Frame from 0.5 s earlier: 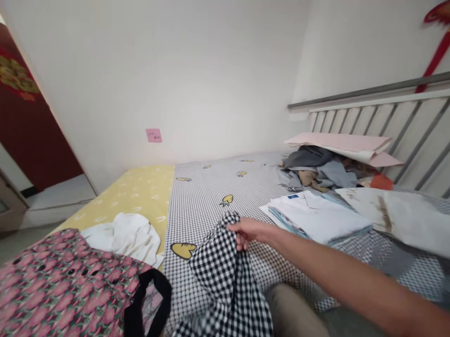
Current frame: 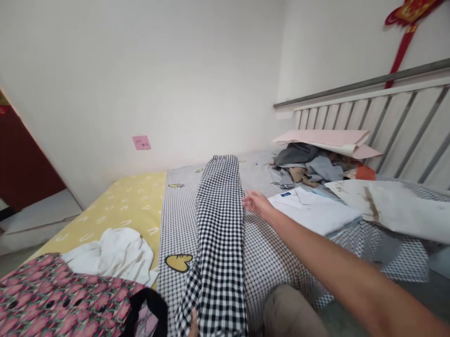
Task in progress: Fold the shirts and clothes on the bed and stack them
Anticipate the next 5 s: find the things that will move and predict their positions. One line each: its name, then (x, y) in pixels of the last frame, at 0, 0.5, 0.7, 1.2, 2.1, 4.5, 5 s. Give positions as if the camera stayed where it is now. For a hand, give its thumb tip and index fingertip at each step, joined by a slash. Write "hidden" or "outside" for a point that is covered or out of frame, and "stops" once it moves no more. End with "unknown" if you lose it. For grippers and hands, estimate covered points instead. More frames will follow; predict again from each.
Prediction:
black-and-white checkered pants: (226, 279) (227, 264) (229, 267) (230, 265) (222, 273) (224, 261) (224, 261)
right hand: (247, 194)/(246, 192) (255, 290)/(241, 302) (240, 306)/(225, 319) outside outside (228, 285)/(219, 285) (244, 224)/(244, 217)

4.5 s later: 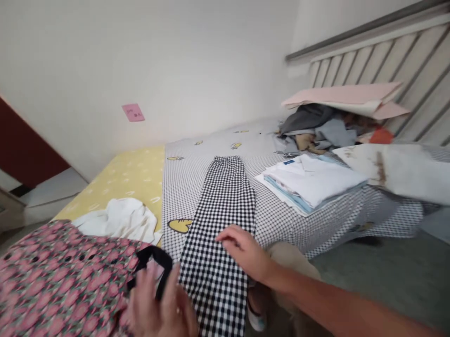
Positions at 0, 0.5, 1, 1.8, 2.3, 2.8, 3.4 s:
black-and-white checkered pants: (219, 234) (219, 234) (219, 234) (219, 234) (222, 259) (219, 250) (222, 248)
right hand: (222, 242)/(214, 243) (241, 192)/(242, 185) (247, 191)/(249, 182) (232, 242)/(224, 229) outside outside outside

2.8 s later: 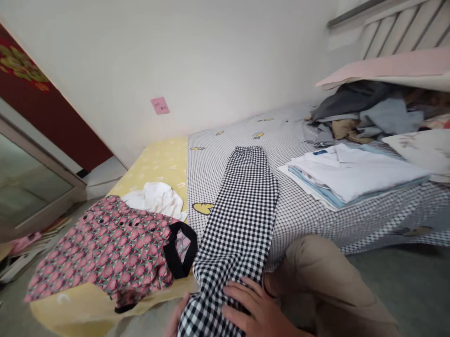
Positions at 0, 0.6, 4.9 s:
black-and-white checkered pants: (238, 229) (240, 229) (245, 195)
left hand: (189, 293)/(196, 285) (185, 314)/(187, 302) (217, 220)/(210, 222)
right hand: (240, 335)/(222, 307) (257, 308)/(235, 297) (259, 195)/(258, 188)

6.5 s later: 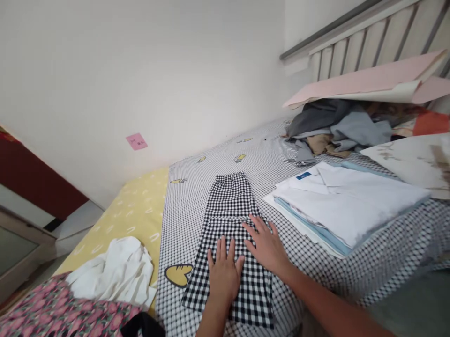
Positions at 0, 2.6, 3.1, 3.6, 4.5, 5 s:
black-and-white checkered pants: (231, 242) (231, 224) (230, 248) (232, 256) (233, 260) (233, 260)
left hand: (241, 256)/(233, 240) (240, 235)/(233, 222) unknown
right hand: (247, 237)/(243, 222) (229, 176)/(228, 172) (253, 247)/(237, 246) (262, 259)/(235, 253) (232, 262)/(229, 249) (244, 214)/(248, 204)

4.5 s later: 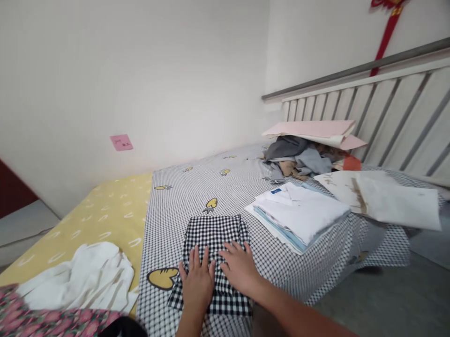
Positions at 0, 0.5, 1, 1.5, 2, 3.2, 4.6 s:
left hand: (209, 265)/(207, 250) (208, 264)/(205, 249) (210, 264)/(205, 249) (213, 265)/(206, 253) (209, 266)/(205, 250) (211, 290)/(205, 269) outside
right hand: (218, 262)/(215, 252) (229, 221)/(232, 214) (246, 245)/(247, 231) (201, 252)/(196, 240) (189, 230)/(192, 219) (247, 240)/(247, 229) (241, 274)/(219, 270)

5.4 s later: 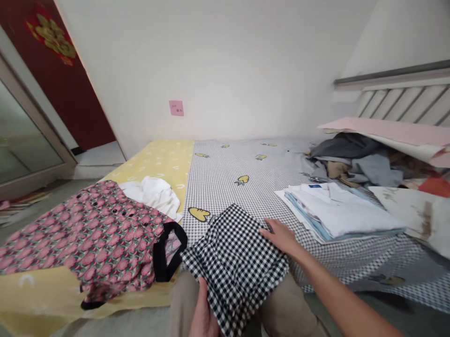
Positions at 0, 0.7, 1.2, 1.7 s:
black-and-white checkered pants: (236, 262) (236, 218) (242, 216) (242, 216)
left hand: (198, 276)/(225, 270) (205, 214)/(200, 206) (199, 200)/(200, 193) (235, 213)/(231, 203)
right hand: (262, 227)/(263, 219) (265, 191)/(266, 188) (263, 198)/(260, 190) (250, 232)/(248, 218)

